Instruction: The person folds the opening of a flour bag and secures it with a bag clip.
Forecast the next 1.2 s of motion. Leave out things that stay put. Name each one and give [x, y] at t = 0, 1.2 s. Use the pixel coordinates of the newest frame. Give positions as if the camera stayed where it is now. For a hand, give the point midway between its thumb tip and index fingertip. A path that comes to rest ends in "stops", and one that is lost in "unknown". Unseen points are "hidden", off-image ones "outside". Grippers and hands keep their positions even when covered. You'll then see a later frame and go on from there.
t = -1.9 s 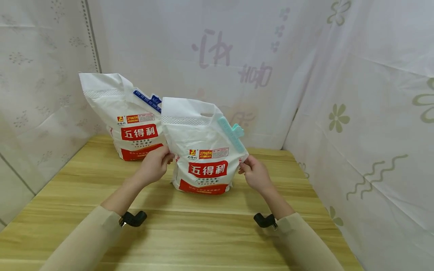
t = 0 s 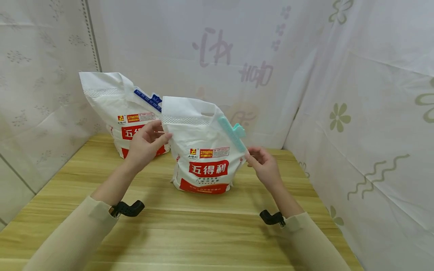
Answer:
left hand: [177, 130] [193, 172]
right hand: [252, 153] [233, 173]

